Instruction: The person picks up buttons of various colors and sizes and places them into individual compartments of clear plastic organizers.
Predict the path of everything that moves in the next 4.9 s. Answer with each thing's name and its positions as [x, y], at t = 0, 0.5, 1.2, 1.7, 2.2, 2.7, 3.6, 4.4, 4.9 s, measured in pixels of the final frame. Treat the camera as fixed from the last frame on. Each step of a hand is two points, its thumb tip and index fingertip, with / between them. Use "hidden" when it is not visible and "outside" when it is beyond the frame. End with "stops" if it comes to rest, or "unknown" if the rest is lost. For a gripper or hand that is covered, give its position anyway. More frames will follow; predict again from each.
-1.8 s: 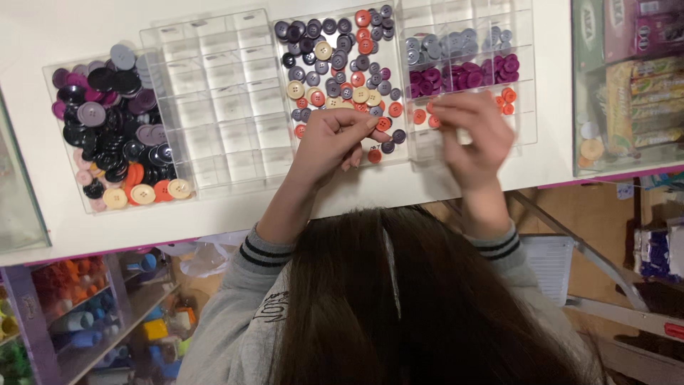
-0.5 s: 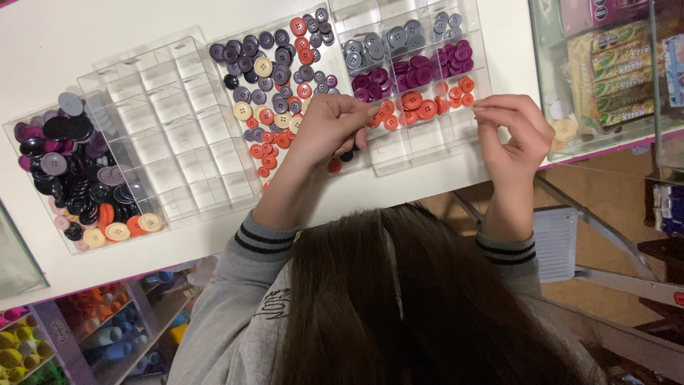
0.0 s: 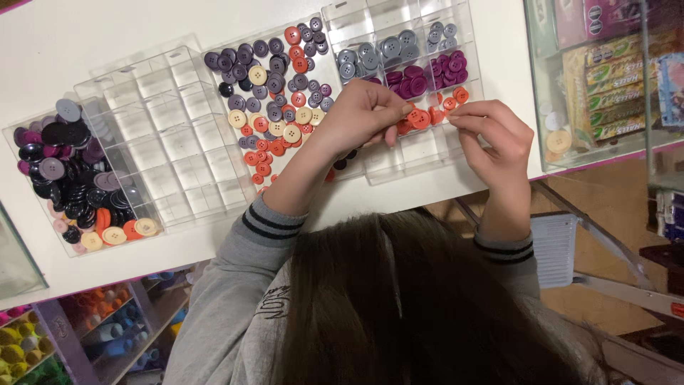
small orange button: [411, 111] [433, 111] hidden hidden hidden hidden [342, 153] [364, 123] [368, 122]
small orange button: hidden hidden hidden hidden hidden [254, 182] [370, 143] hidden hidden
left hand: [407, 110]/[414, 113] [427, 105]/[429, 115] [443, 99]/[443, 112] [272, 134]/[283, 135] [212, 186]/[221, 181] [224, 198]/[235, 195] [334, 149]/[339, 149] [358, 119]/[363, 124] [362, 117]/[366, 123]
right hand: [467, 112]/[451, 123] [495, 104]/[481, 115] [501, 126]/[488, 135] [350, 178]/[339, 189] [270, 199]/[263, 198] [272, 191]/[263, 191] [381, 152]/[366, 152] [507, 109]/[503, 105] [493, 100]/[489, 97]

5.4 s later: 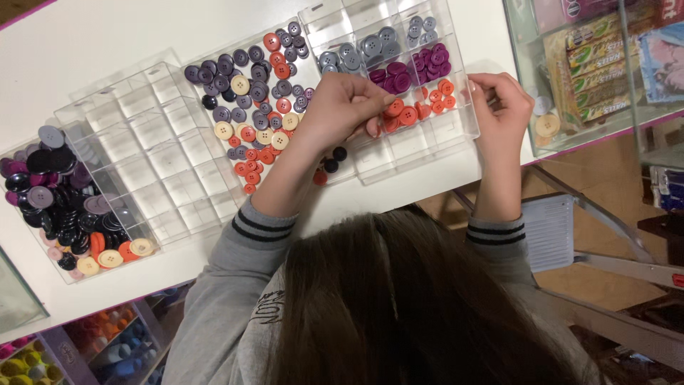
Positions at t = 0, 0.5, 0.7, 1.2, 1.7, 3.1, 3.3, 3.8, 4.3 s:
small orange button: [397, 104] [400, 96] [400, 95] [435, 81] [455, 78] hidden hidden hidden [315, 168]
small orange button: hidden hidden hidden hidden hidden [265, 206] [264, 204] [254, 213] [344, 166]
left hand: [394, 97]/[393, 108] [403, 87]/[392, 103] [402, 87]/[389, 105] [438, 70]/[421, 90] [452, 71]/[436, 89] [211, 216]/[215, 210] [220, 217]/[225, 212] [253, 205]/[270, 203] [305, 170]/[315, 167]
right hand: [474, 84]/[468, 79] [470, 84]/[464, 79] [470, 82]/[465, 79] [473, 84]/[468, 78] [474, 83]/[469, 77] [267, 211]/[265, 207] [267, 208]/[264, 203] [264, 207]/[253, 218] [348, 162]/[344, 173]

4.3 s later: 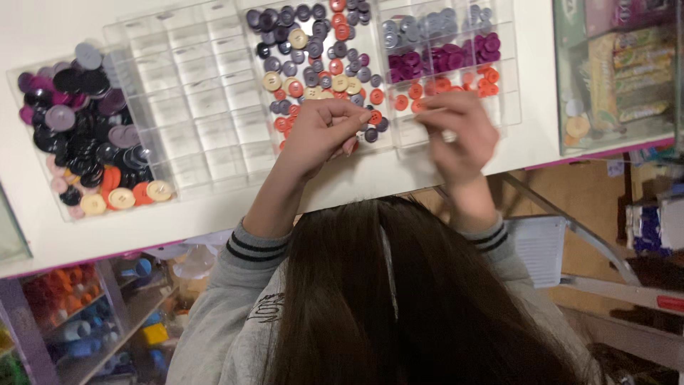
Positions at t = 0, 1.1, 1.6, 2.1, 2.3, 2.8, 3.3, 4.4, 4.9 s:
small orange button: [375, 117] [370, 98] [366, 100] [365, 108] [366, 110] [366, 110] [337, 104] [377, 105] [386, 108]
small orange button: hidden [401, 107] [401, 107] [400, 110] [401, 112] [399, 110] [352, 105] hidden hidden
left hand: [367, 116]/[374, 117] [365, 98]/[366, 100] [359, 101]/[362, 102] [357, 107]/[360, 107] [358, 109]/[361, 110] [358, 110]/[361, 109] [329, 104]/[334, 105] [370, 104]/[372, 112] [378, 107]/[380, 116]
right hand: [422, 104]/[416, 115] [413, 119]/[406, 101] [418, 120]/[411, 105] [408, 124]/[408, 112] [408, 126]/[409, 116] [410, 122]/[403, 113] [355, 103]/[366, 93] [456, 83]/[452, 78] [450, 90]/[463, 91]

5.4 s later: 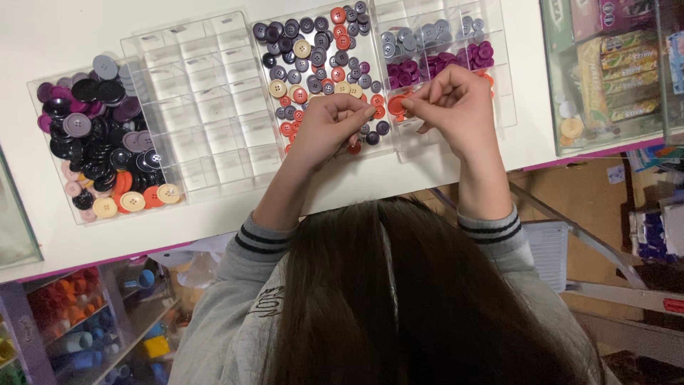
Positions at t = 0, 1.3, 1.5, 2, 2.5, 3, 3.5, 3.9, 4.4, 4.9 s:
orange four-hole button: [355, 148] [355, 148] [355, 148] [360, 135] [367, 121] [386, 110] [351, 114] [309, 109] [278, 111] [328, 113]
orange round button: hidden hidden hidden hidden hidden hidden hidden hidden [400, 117] [353, 109]
left hand: [372, 110]/[371, 119] [392, 118]/[394, 117] [334, 118]/[337, 118] [283, 134]/[287, 133] [362, 131]/[368, 128] [387, 115]/[388, 126] [346, 119]/[344, 128] [308, 116]/[301, 122] [273, 118]/[272, 131] [324, 123]/[324, 125]
right hand: [404, 103]/[433, 102] [485, 77]/[489, 70] [408, 82]/[414, 69] [342, 152]/[338, 144] [364, 114]/[376, 107] [418, 98]/[412, 94] [418, 105]/[399, 101] [412, 109]/[403, 108] [414, 111]/[398, 107] [357, 103]/[376, 94]

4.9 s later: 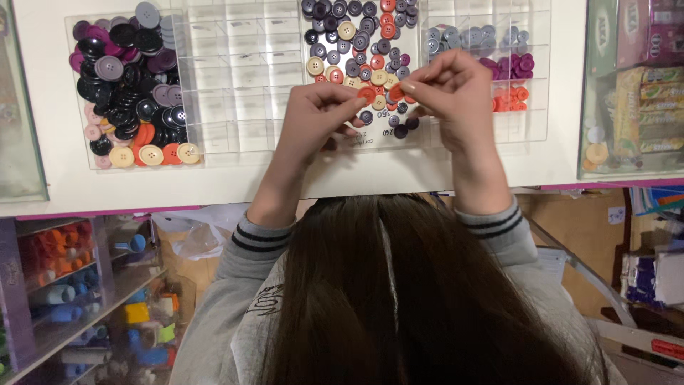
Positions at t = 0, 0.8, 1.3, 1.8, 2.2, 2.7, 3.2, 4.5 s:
orange four-hole button: [367, 95] [433, 91] [384, 90] [367, 98] [363, 98] [361, 98] [376, 99] [307, 91]
orange round button: [398, 92] [464, 100] hidden hidden hidden hidden hidden hidden
orange four-hole button: hidden hidden hidden hidden [383, 89] [378, 93] [461, 89] hidden
left hand: [366, 101]/[365, 104] [433, 95]/[422, 105] [383, 92]/[372, 103] [365, 102]/[359, 112] [360, 99]/[355, 109] [355, 101]/[351, 110] [371, 101]/[366, 110] [302, 93]/[301, 103]
right hand: [402, 86]/[424, 79] [468, 95]/[485, 95] [428, 81]/[424, 90] [418, 89]/[421, 88] [385, 90]/[392, 84] [383, 96]/[393, 79] [467, 87]/[482, 81] [344, 104]/[342, 100]

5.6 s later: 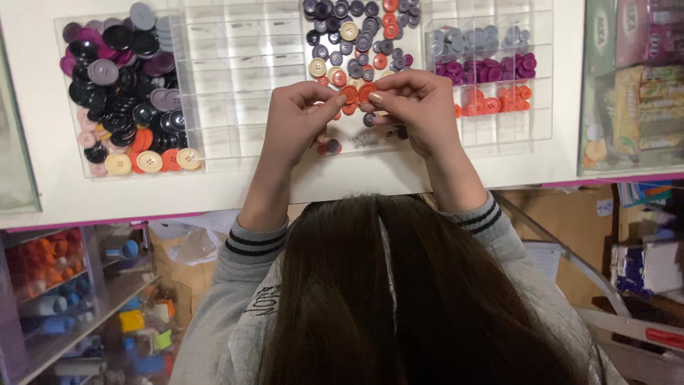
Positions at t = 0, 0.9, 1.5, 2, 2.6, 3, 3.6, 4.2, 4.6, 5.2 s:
orange four-hole button: [348, 95] [403, 99] [377, 84] [272, 93] [287, 98] [335, 85] [414, 90] [437, 91] [407, 78] [351, 55]
orange four-hole button: [368, 94] [405, 99] hidden hidden hidden hidden hidden hidden hidden hidden
orange four-hole button: hidden hidden hidden hidden hidden [356, 85] [419, 88] [450, 88] [462, 89] hidden
left hand: [346, 97]/[340, 109] [401, 105]/[404, 101] [372, 87]/[373, 92] [269, 94]/[273, 95] [282, 101]/[288, 107] [330, 90]/[332, 96] [409, 96]/[413, 95] [442, 89]/[443, 94] [453, 79]/[455, 87] [348, 49]/[353, 61]
right hand: [372, 96]/[375, 88] [409, 102]/[414, 96] [473, 88]/[470, 85] [323, 125]/[320, 118] [326, 117]/[322, 114] [358, 89]/[363, 77] [422, 89]/[430, 84] [444, 94]/[451, 83] [466, 90]/[462, 80] [455, 124]/[449, 118]

